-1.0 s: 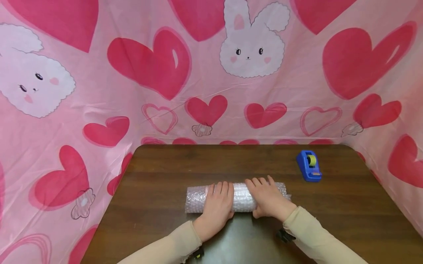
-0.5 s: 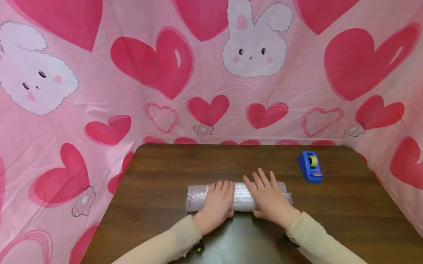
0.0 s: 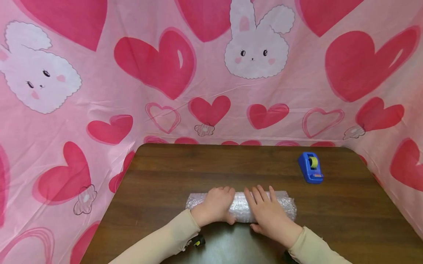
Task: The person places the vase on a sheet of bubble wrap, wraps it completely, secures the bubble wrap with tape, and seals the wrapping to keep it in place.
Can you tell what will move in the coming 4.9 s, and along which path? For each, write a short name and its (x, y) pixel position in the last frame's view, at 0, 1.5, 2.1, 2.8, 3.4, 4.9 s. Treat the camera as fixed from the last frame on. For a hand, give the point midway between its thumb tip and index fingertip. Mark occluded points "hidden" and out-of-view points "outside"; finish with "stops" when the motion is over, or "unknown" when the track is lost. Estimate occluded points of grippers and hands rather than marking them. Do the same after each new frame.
bubble-wrapped vase: (241, 207) (239, 203) (239, 198) (239, 196) (240, 198) (241, 200)
left hand: (232, 211) (236, 195) (233, 199) stops
right hand: (248, 211) (248, 207) (247, 200) (247, 199) (249, 202) (246, 204)

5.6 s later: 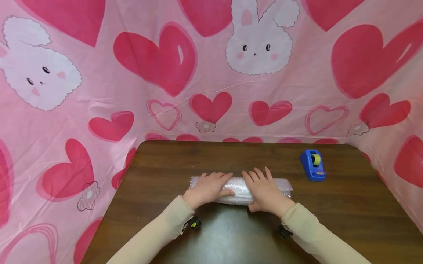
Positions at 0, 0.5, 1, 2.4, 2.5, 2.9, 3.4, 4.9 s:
right hand: (246, 192) (246, 189) (246, 190) (331, 165) (331, 167) (326, 169) (325, 169) (325, 175)

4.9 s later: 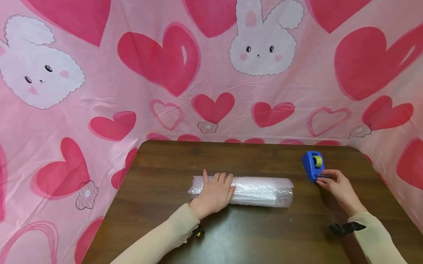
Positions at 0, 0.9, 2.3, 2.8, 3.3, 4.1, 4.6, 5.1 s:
strip of clear tape: (320, 173) (323, 170) (321, 174) (321, 175) (321, 176) (320, 181) (317, 173) (297, 168)
right hand: (327, 177) (331, 172) (327, 179) (327, 180) (327, 180) (325, 185) (321, 175) (299, 167)

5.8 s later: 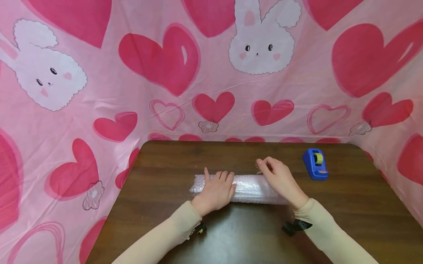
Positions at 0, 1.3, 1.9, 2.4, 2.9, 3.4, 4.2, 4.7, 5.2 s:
strip of clear tape: (258, 167) (242, 182) (242, 181) (241, 182) (240, 184) (240, 184) (241, 184) (241, 184) hidden
right hand: (260, 166) (242, 186) (243, 185) (242, 189) (241, 194) (242, 198) (242, 201) (246, 195) (245, 184)

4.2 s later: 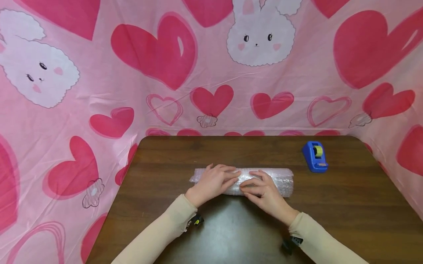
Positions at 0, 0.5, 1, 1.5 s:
right hand: (242, 196) (246, 189) (245, 179) (245, 182)

